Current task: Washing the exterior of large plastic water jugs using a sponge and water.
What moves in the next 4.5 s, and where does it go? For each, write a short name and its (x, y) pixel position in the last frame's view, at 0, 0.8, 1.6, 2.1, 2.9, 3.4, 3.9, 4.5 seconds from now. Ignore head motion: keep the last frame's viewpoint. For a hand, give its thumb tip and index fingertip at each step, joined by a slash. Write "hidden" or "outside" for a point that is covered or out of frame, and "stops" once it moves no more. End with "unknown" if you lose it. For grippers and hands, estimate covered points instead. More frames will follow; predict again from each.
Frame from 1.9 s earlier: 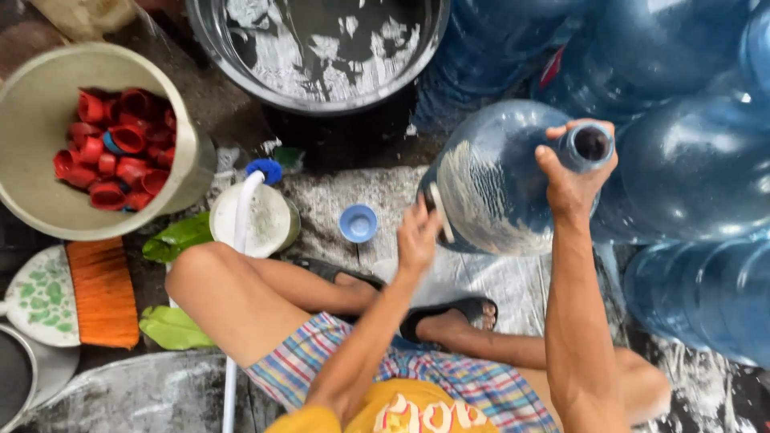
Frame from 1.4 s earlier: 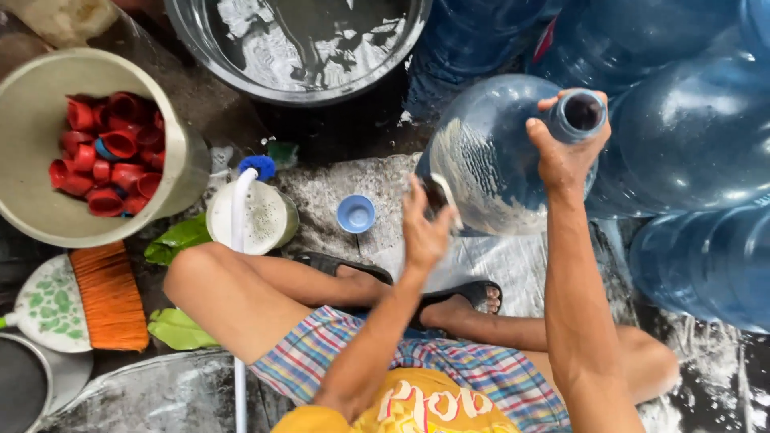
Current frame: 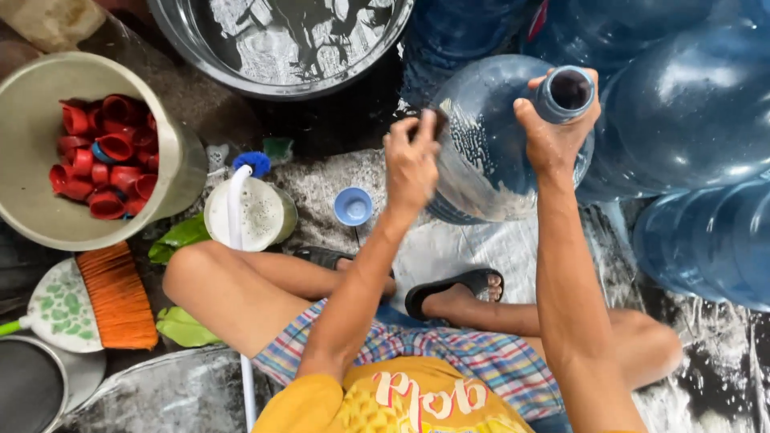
large blue plastic water jug: (500, 140) (496, 140) (508, 150) (507, 148) (496, 147) (497, 140) (488, 152) (489, 147)
dark and white scrubbing sponge: (437, 124) (448, 162) (452, 153) (448, 123) (423, 140) (424, 167) (433, 204) (420, 155)
left hand: (440, 144)/(445, 125) (458, 187)/(467, 169) (454, 181)/(472, 158) (453, 151)/(455, 116) (440, 166)/(426, 135) (439, 182)/(417, 157) (436, 197)/(416, 176) (427, 162)/(407, 142)
right hand: (524, 109)/(553, 86) (515, 105)/(546, 85) (517, 125)/(539, 98) (513, 123)/(535, 93) (523, 101)/(546, 88) (521, 105)/(547, 88) (514, 117)/(540, 90) (515, 121)/(543, 94)

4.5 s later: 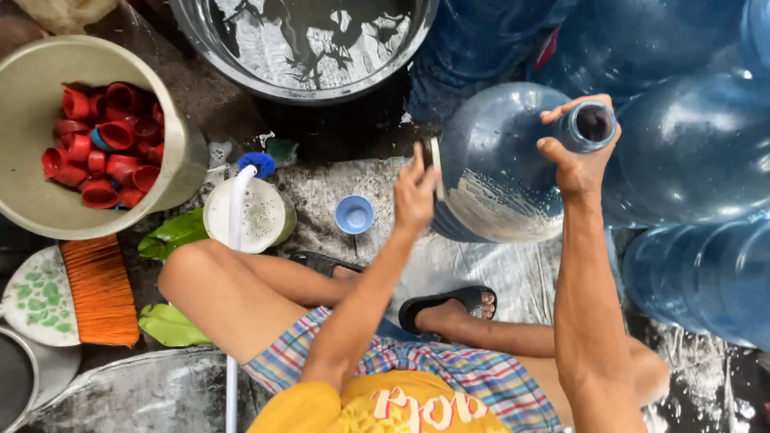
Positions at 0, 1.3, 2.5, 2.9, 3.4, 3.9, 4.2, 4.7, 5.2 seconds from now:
large blue plastic water jug: (505, 162) (513, 163) (518, 176) (526, 178) (528, 199) (525, 185) (540, 160) (516, 163) (499, 160)
dark and white scrubbing sponge: (432, 164) (453, 138) (472, 180) (360, 203) (275, 221) (518, 199) (470, 132) (468, 188) (452, 214)
long white-handled brush with blue bristles: (235, 233) (235, 233) (235, 233) (235, 233) (237, 247) (217, 231) stops
left hand: (439, 171)/(420, 149) (450, 161)/(460, 138) (474, 182)/(488, 160) (314, 185)/(310, 181) (274, 234)/(272, 237) (499, 222)/(511, 187) (475, 164)/(474, 134) (472, 201)/(465, 173) (451, 204)/(447, 188)
right hand: (533, 139)/(564, 116) (540, 137)/(568, 117) (536, 134)/(575, 110) (563, 129)/(607, 110) (601, 141)/(632, 103) (574, 120)/(603, 100) (550, 131)/(586, 110) (544, 131)/(574, 110) (544, 125)/(575, 101)

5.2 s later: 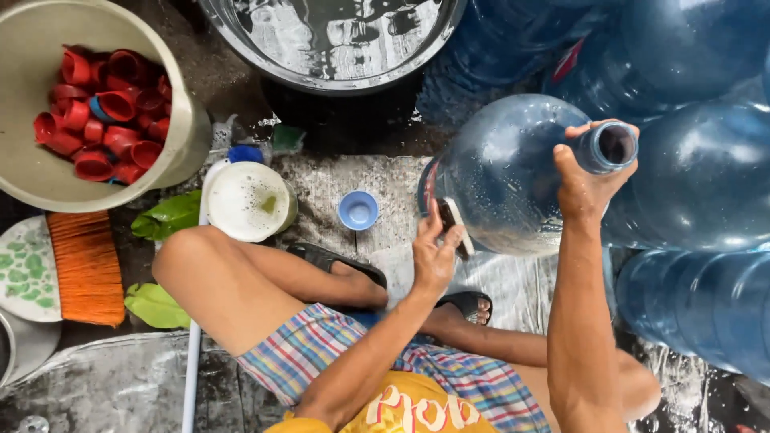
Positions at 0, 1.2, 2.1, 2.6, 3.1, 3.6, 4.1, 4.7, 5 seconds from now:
large blue plastic water jug: (511, 176) (520, 184) (535, 184) (530, 183) (525, 178) (535, 177) (544, 184) (540, 175) (535, 168)
dark and white scrubbing sponge: (454, 224) (450, 209) (498, 181) (468, 146) (449, 149) (445, 164) (456, 154) (469, 232) (495, 213)
left hand: (455, 214)/(452, 196) (464, 205)/(440, 173) (502, 210)/(530, 185) (475, 173)/(492, 154) (460, 179)/(456, 144) (453, 174)/(440, 137) (461, 170)/(461, 132) (479, 233)/(447, 198) (486, 223)/(494, 209)
right hand: (563, 145)/(598, 125) (550, 159)/(585, 139) (548, 164)/(581, 143) (547, 161)/(581, 141) (549, 154)/(582, 135) (570, 156)/(603, 131) (573, 162)/(607, 139) (578, 142)/(611, 130) (577, 138)/(608, 126)

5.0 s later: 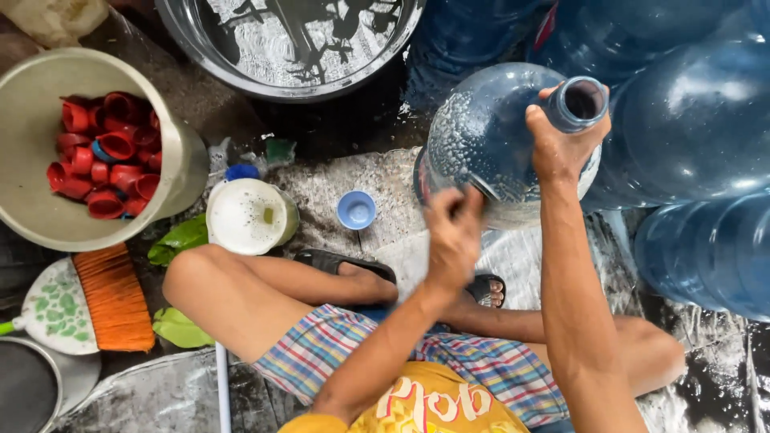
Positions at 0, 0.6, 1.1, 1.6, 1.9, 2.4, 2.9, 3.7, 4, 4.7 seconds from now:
large blue plastic water jug: (503, 144) (510, 154) (508, 163) (496, 158) (503, 166) (491, 163) (496, 155) (503, 161) stops
dark and white scrubbing sponge: (475, 195) (455, 135) (461, 151) (455, 200) (440, 181) (431, 179) (434, 200) (461, 184) (456, 132) (463, 167)
left hand: (469, 207)/(472, 191) (464, 166)/(483, 146) (454, 163)/(464, 138) (461, 212)/(447, 187) (454, 198)/(432, 173) (440, 195)/(426, 169) (440, 205)/(423, 176) (463, 189)/(475, 166) (462, 160)/(473, 132) (473, 194)/(494, 176)
right hand: (538, 107)/(565, 90) (528, 124)/(553, 114) (527, 114)/(557, 103) (521, 113)/(568, 98) (526, 98)/(604, 89) (522, 136)/(552, 106) (529, 135)/(558, 105) (527, 140)/(555, 110) (523, 143)/(551, 112) (517, 139)/(547, 109)

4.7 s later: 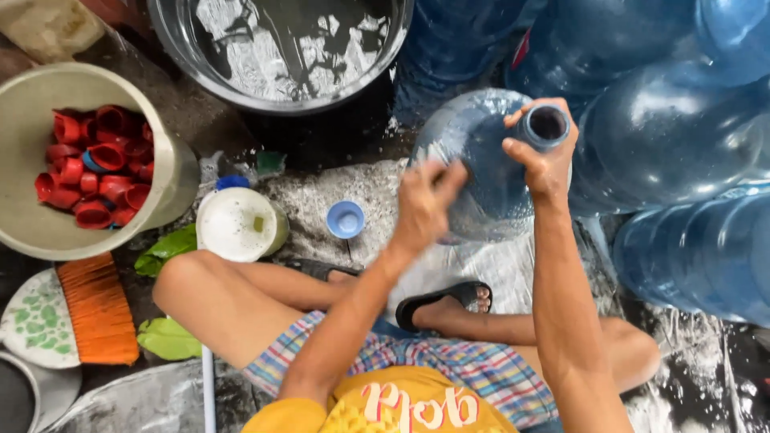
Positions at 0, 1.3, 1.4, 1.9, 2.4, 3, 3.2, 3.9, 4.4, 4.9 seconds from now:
large blue plastic water jug: (486, 166) (475, 163) (477, 166) (471, 162) (473, 162) (476, 162) (478, 161) (481, 161) (482, 164) (474, 168)
dark and white scrubbing sponge: (448, 174) (432, 132) (448, 166) (475, 216) (434, 208) (404, 177) (406, 175) (410, 159) (438, 152) (489, 230)
left hand: (458, 201)/(477, 183) (430, 159)/(444, 132) (438, 176)/(459, 149) (458, 232)/(480, 199) (441, 213)/(432, 188) (414, 190)/(393, 171) (421, 189)/(401, 164) (432, 181)/(411, 154) (445, 171)/(443, 143) (474, 229)/(497, 212)
right hand: (497, 148)/(524, 119) (499, 136)/(524, 115) (500, 128)/(528, 106) (502, 129)/(529, 107) (500, 131)/(526, 111) (496, 134)/(521, 112) (498, 128)/(523, 107) (496, 132)/(522, 109) (496, 131)/(521, 108) (490, 141)/(520, 120)

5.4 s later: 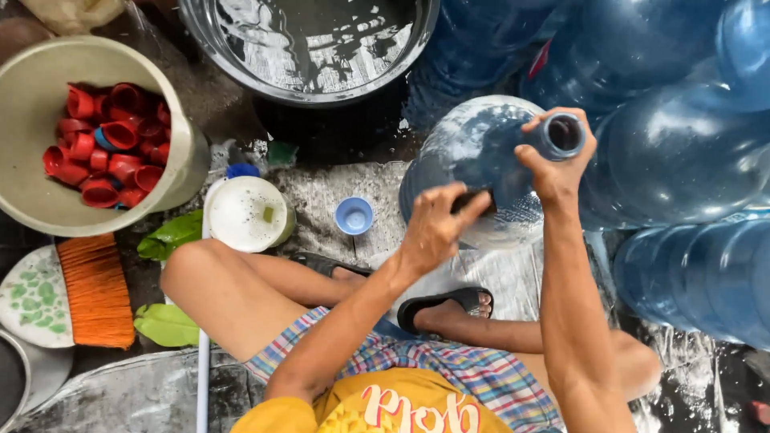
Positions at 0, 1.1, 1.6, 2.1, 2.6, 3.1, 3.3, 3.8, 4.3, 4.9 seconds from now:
dark and white scrubbing sponge: (476, 202) (459, 178) (440, 202) (427, 212) (435, 221) (422, 200) (417, 194) (431, 206) (484, 236) (456, 130)
left hand: (462, 211)/(490, 192) (450, 193)/(469, 171) (452, 214)/(431, 181) (436, 208)/(416, 179) (443, 215)/(411, 192) (436, 207)/(408, 189) (427, 194)/(406, 178) (437, 211)/(414, 189) (485, 240)/(489, 220) (452, 156)/(463, 126)

